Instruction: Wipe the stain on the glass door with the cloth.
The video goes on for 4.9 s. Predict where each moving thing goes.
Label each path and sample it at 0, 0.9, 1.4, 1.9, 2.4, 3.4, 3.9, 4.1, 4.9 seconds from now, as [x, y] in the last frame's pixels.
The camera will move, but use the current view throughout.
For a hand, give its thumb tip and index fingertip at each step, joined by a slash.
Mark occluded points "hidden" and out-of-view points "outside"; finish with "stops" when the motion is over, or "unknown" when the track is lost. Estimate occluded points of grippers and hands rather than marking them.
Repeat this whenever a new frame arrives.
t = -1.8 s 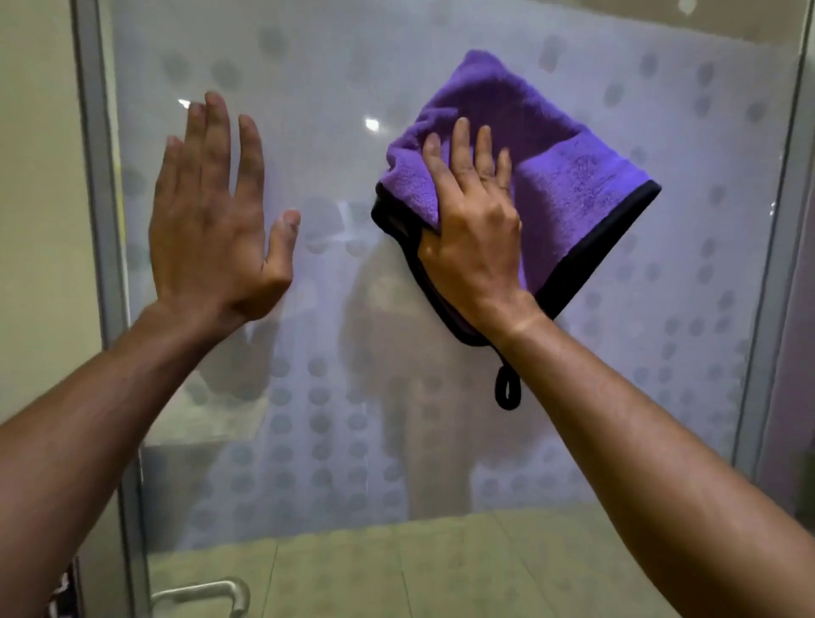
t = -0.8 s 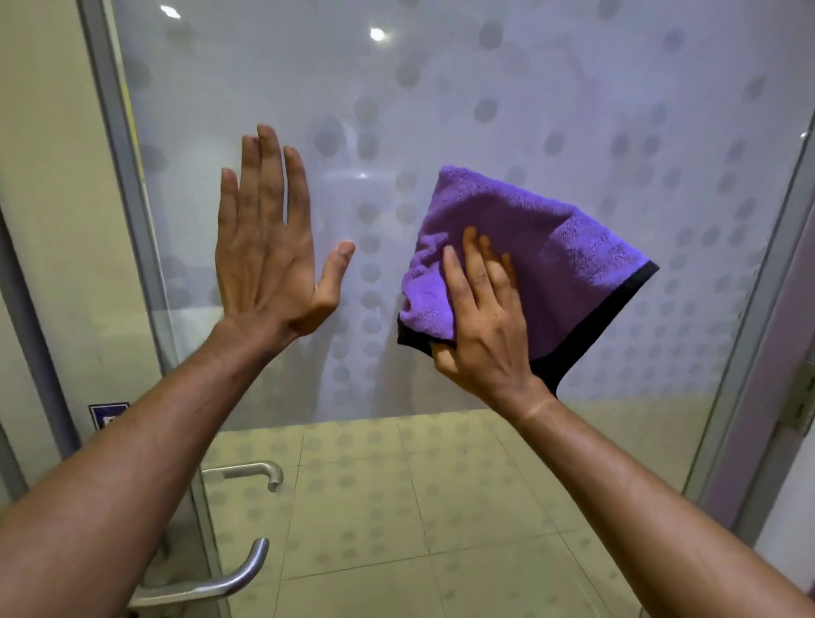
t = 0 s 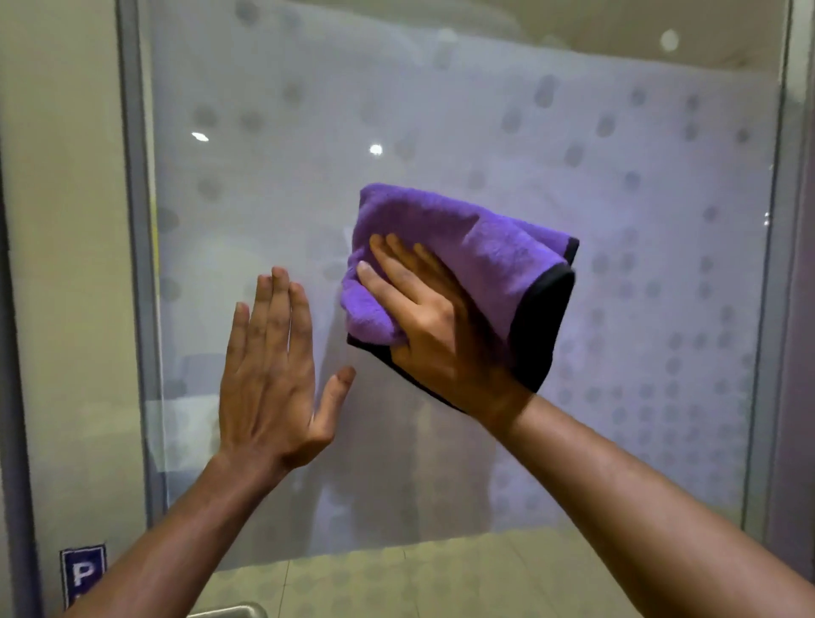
purple cloth with black trim: [461, 280] [525, 323] [532, 467] [534, 565] [535, 556] [544, 227] [482, 255] [462, 223] [532, 181]
left hand: [345, 360]/[293, 279] [361, 402]/[308, 325] [371, 424]/[313, 351] [378, 436]/[315, 364] [376, 436]/[318, 365] [355, 304]/[301, 216] [347, 300]/[292, 212] stops
right hand: [384, 303]/[373, 261] [478, 367]/[458, 332] [493, 514]/[468, 467] [506, 601]/[476, 563] [479, 562]/[468, 547] [475, 240]/[496, 176] [412, 280]/[398, 236] [412, 233]/[406, 182] [465, 199]/[468, 137]

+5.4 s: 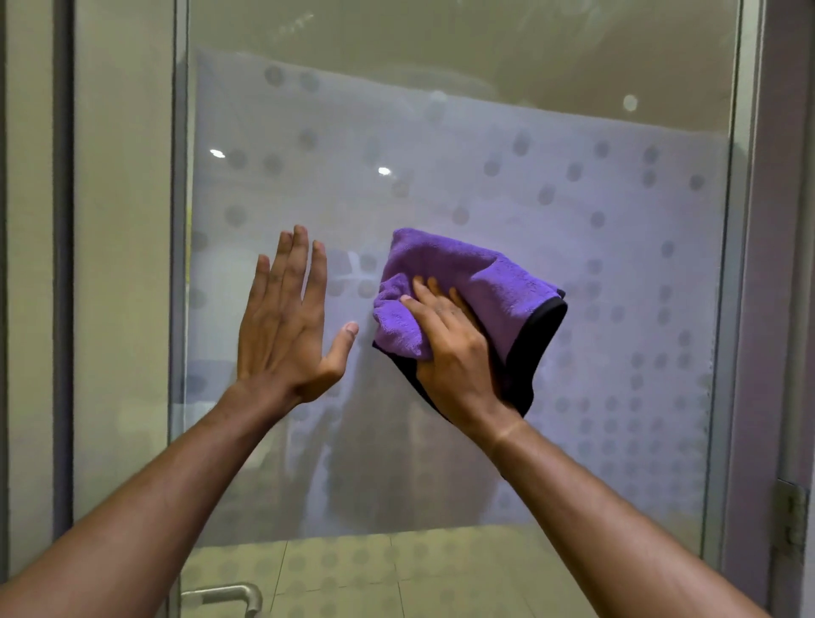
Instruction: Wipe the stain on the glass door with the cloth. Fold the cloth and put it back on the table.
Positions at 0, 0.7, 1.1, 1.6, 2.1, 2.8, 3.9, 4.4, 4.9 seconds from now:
purple cloth with black trim: [469, 312] [441, 372] [428, 413] [306, 542] [193, 598] hidden hidden hidden hidden
left hand: [353, 320]/[313, 239] [359, 385]/[352, 347] [369, 382]/[357, 371] [287, 422]/[309, 413] [120, 518]/[99, 483] unknown
right hand: [419, 320]/[413, 295] [376, 369]/[388, 323] [364, 413]/[389, 350] [385, 438]/[385, 382] [270, 488]/[288, 458] outside unknown

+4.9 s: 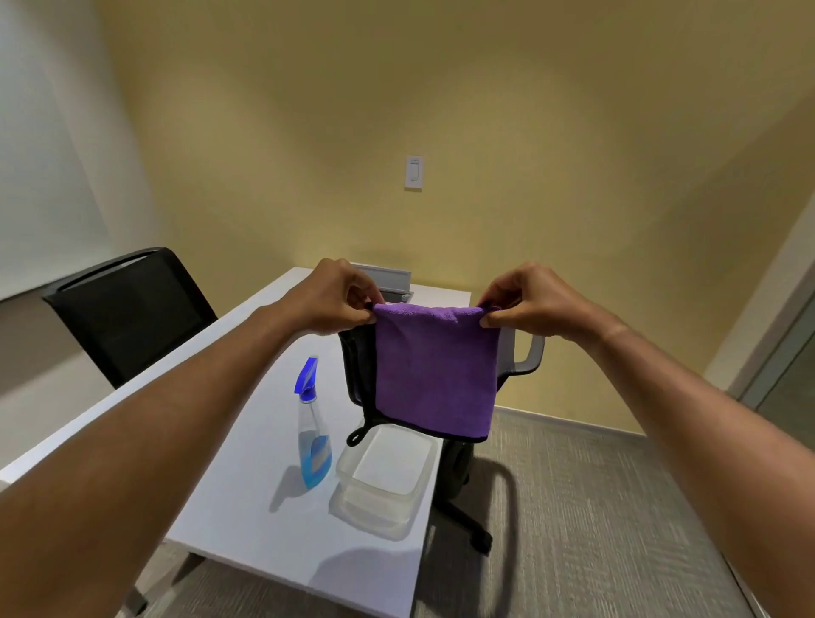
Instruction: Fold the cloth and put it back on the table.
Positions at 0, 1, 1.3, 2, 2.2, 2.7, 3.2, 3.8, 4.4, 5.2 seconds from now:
purple cloth with black trim: [423, 370] [414, 298] [413, 292] [427, 289] [418, 282] [418, 262] [413, 250] [419, 268] [417, 298] [407, 327]
left hand: [367, 313]/[380, 308] [396, 253]/[407, 235] [394, 246]/[411, 229] [405, 242]/[407, 233] [400, 236]/[403, 229] [403, 213]/[404, 203] [401, 202]/[397, 195] [370, 250]/[373, 231] [385, 284]/[390, 270] [380, 310]/[382, 298]
right hand: [485, 320]/[477, 312] [420, 244]/[417, 232] [419, 239]/[423, 219] [422, 234]/[429, 222] [437, 236]/[441, 225] [433, 289]/[431, 267] [428, 285]/[439, 256] [448, 284]/[449, 272] [446, 297]/[444, 283] [438, 326]/[440, 314]

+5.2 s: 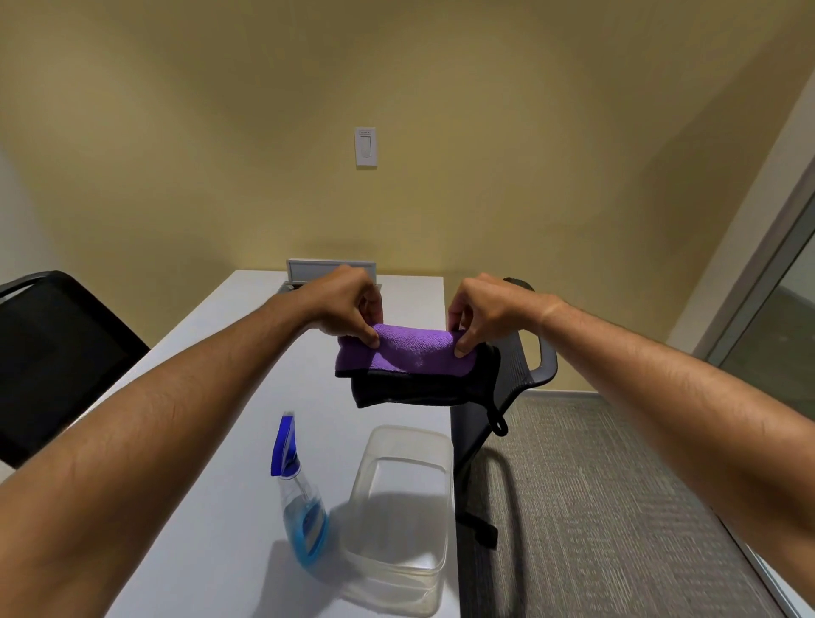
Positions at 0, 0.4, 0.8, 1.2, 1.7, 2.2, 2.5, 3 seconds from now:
purple cloth with black trim: [414, 364] [407, 391] [408, 407] [411, 419] [409, 441] [409, 449] [403, 456] [402, 460]
left hand: [375, 346]/[375, 330] [374, 375]/[368, 360] [382, 390]/[376, 376] [393, 405]/[383, 393] [405, 424]/[385, 421] [398, 439]/[385, 429] [385, 447]/[381, 434] [385, 449]/[383, 436]
right hand: [455, 358]/[454, 340] [449, 382]/[445, 367] [446, 398]/[451, 385] [441, 414]/[449, 409] [429, 435]/[439, 435] [430, 445]/[442, 441] [438, 441]/[437, 437] [436, 439]/[437, 441]

